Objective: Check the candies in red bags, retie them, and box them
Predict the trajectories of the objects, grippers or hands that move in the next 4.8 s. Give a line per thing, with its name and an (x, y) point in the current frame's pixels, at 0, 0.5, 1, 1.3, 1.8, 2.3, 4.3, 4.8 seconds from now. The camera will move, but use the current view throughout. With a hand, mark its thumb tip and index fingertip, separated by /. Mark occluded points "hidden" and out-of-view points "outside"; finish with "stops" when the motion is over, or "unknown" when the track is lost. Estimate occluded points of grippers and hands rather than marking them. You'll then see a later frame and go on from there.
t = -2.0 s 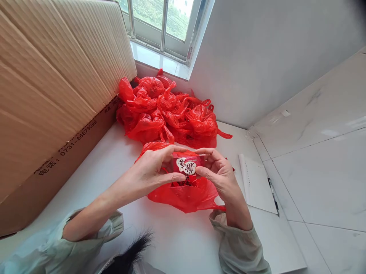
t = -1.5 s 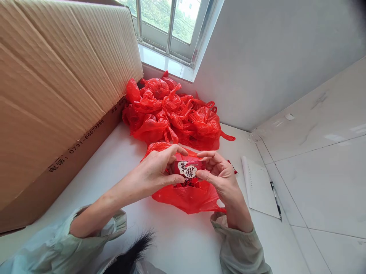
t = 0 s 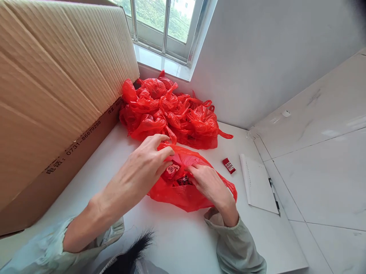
small dark candy packet: (184, 180) (184, 180) (187, 179) (189, 174) (189, 171) (192, 170) (182, 170) (182, 170)
left hand: (171, 159)/(172, 163) (174, 170)/(177, 180) (181, 180)/(185, 177) (190, 179)/(189, 180) (193, 176)/(188, 179) (195, 169)/(189, 176) (174, 191)/(180, 184) (171, 186)/(178, 186)
right hand: (195, 175)/(185, 174) (197, 182)/(189, 180) (196, 180)/(191, 178) (190, 178)/(192, 177) (194, 171)/(192, 175) (197, 162)/(197, 170) (195, 176)/(189, 176) (198, 172)/(198, 179)

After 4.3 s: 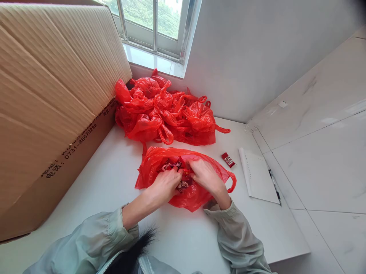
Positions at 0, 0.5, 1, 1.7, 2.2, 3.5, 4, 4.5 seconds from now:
white snack packet with red hearts: hidden hidden hidden (194, 185) (193, 182) (198, 169) (197, 166) (200, 167)
left hand: (174, 187)/(180, 181) (171, 183)/(178, 183) (174, 186)/(179, 186) (171, 189)/(177, 186) (182, 187)/(189, 192) (201, 174)/(196, 168) (205, 173)/(194, 168) (201, 167)/(195, 172)
right hand: (194, 172)/(188, 172) (197, 168)/(197, 174) (193, 170)/(188, 174) (198, 191)/(192, 170) (201, 175)/(196, 175) (220, 171)/(209, 177) (206, 159)/(205, 151) (205, 157)/(205, 147)

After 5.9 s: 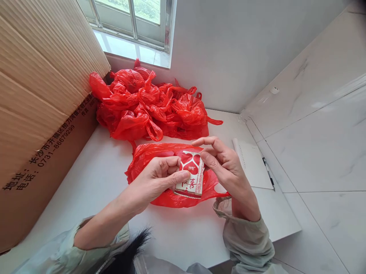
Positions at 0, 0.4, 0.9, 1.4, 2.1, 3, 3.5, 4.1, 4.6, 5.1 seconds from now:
white snack packet with red hearts: (190, 174) (186, 172) (187, 174) (187, 175) (188, 176) (200, 177) (199, 180) (198, 181) (198, 182) (197, 184)
left hand: (194, 173)/(193, 178) (192, 170)/(189, 180) (191, 176)/(178, 184) (191, 172)/(177, 183) (190, 169)/(184, 184) (194, 175)/(196, 182) (196, 178)/(195, 187) (197, 179)/(195, 188) (194, 174)/(194, 188) (199, 185)/(190, 189)
right hand: (202, 154)/(193, 147) (201, 159)/(195, 148) (200, 161)/(194, 149) (195, 170)/(191, 153) (196, 169)/(193, 151) (207, 161)/(211, 171) (205, 162)/(212, 171) (205, 166)/(211, 171) (205, 165)/(210, 170) (204, 158)/(203, 165)

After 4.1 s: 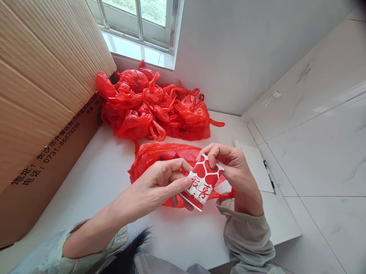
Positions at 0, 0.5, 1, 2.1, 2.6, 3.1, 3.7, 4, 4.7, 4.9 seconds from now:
red plastic bag of candies: (175, 174) (175, 174) (175, 174) (175, 174) (175, 174) (167, 179) (161, 184) (154, 185) (151, 165) hidden
dark red candy packet with white label: hidden hidden hidden hidden (157, 170) (157, 170) (148, 172) (141, 175) hidden hidden
small dark candy packet: hidden hidden hidden (173, 164) (173, 164) (173, 164) (165, 166) (162, 169) hidden hidden
white snack packet with red hearts: (201, 181) (201, 182) (199, 184) (189, 165) (180, 178) (180, 178) (175, 180) (171, 175) (165, 163) (170, 164)
left hand: (200, 179)/(197, 188) (197, 173)/(197, 188) (202, 184)/(192, 189) (174, 158)/(175, 156) (145, 163)/(144, 154) (132, 155)/(126, 156) (124, 157)/(127, 123) (101, 140)/(102, 144) (145, 198)/(135, 113) (151, 191)/(130, 99)
right hand: (207, 167)/(213, 171) (207, 165)/(213, 171) (207, 158)/(206, 165) (194, 164)/(192, 167) (194, 170)/(187, 169) (229, 190)/(222, 173) (221, 191)/(217, 173) (249, 149)/(253, 135) (232, 129)/(240, 125) (234, 132)/(236, 127)

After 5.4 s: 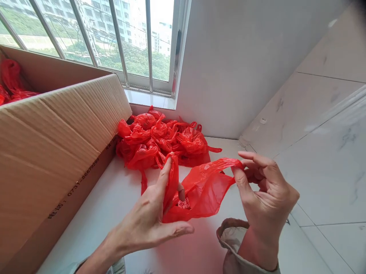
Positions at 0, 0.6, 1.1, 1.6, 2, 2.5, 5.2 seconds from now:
red plastic bag of candies: (193, 194) (174, 211) (158, 218) (170, 217) (174, 215) (176, 214) hidden
left hand: (192, 222)/(174, 157) (179, 188)/(164, 216) (174, 187)/(179, 192) (167, 212)/(160, 218) (166, 187)/(169, 198) (169, 191)/(168, 197) unknown
right hand: (237, 169)/(238, 158) (184, 180)/(178, 177) (177, 222)/(174, 234) (171, 206)/(160, 180) (179, 193)/(166, 189) (189, 185)/(187, 191) unknown

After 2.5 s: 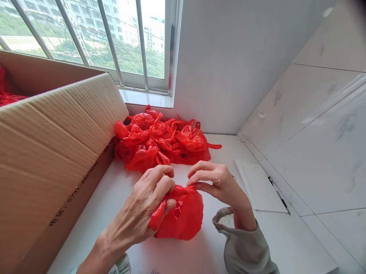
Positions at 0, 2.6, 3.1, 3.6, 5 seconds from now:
knotted red plastic bag: (192, 137) (192, 137) (192, 137) (192, 137) (182, 180)

